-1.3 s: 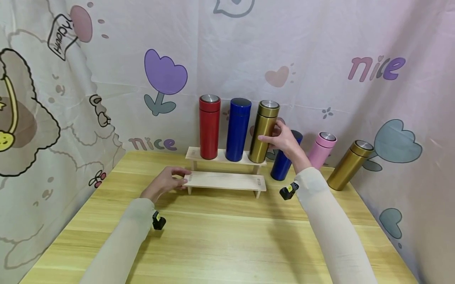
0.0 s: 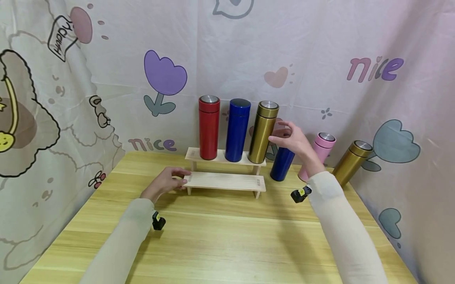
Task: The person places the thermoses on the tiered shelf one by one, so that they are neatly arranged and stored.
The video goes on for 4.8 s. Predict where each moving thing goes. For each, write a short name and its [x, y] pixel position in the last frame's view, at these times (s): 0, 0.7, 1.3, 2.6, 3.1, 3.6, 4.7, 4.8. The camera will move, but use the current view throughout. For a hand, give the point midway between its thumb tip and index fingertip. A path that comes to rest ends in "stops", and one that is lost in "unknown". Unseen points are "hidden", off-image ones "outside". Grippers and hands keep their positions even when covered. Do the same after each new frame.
right hand: [271, 128] [294, 129] [290, 145] [285, 153] [285, 153] [284, 151] [283, 146] [281, 146]

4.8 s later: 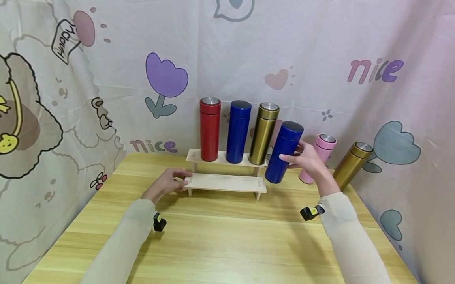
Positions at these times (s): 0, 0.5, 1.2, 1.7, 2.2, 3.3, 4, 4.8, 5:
blue thermos: [283, 152] [274, 153] [254, 156] [241, 157] [233, 157] [212, 158] [209, 157] stops
right hand: [282, 147] [271, 149] [249, 152] [236, 154] [228, 153] [207, 154] stops

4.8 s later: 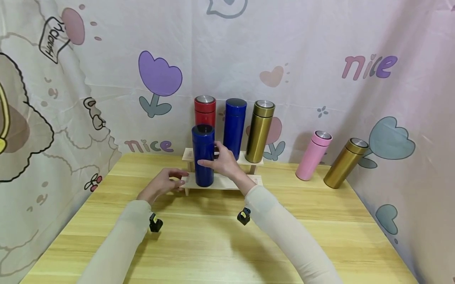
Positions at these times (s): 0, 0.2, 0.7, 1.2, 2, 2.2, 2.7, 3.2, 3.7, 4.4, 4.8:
right hand: [199, 152] [199, 152] [200, 153] [212, 157] [263, 150] [273, 151] [296, 155] [310, 161] [316, 160] [311, 163] [312, 159]

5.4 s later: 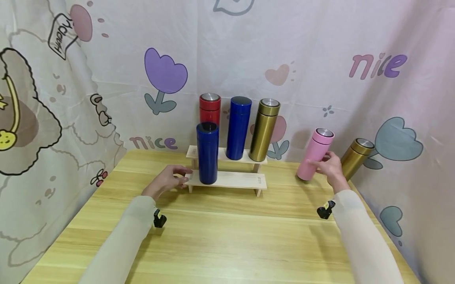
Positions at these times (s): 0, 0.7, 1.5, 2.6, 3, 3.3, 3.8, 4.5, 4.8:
pink thermos: [315, 155] [296, 154] [265, 154] [237, 154] stops
right hand: [312, 156] [292, 155] [261, 158] [234, 159] [232, 159] [239, 159] [303, 158] [363, 165] unknown

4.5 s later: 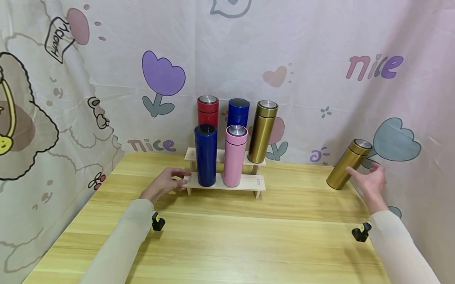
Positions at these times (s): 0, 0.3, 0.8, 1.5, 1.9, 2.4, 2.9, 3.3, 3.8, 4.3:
gold thermos: [349, 164] [349, 164] [349, 164] [337, 155] [321, 151] [299, 153] [281, 156] [268, 159] [260, 160] hidden

